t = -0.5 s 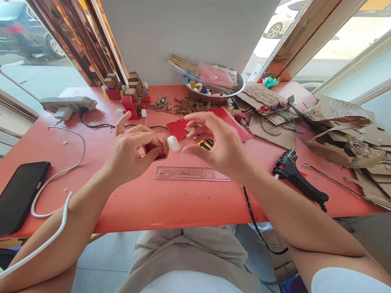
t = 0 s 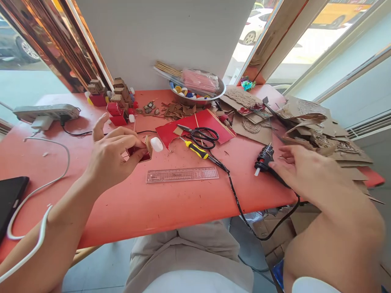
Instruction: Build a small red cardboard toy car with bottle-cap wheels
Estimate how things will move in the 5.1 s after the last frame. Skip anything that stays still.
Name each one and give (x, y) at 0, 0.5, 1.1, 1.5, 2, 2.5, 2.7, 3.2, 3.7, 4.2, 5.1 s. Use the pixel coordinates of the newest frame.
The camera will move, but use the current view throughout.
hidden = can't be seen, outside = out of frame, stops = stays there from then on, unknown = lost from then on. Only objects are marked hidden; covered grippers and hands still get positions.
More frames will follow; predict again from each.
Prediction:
black hot glue gun: (269, 162) (246, 148) (196, 117) (191, 123) (197, 128) (198, 128) (199, 128) (200, 128) stops

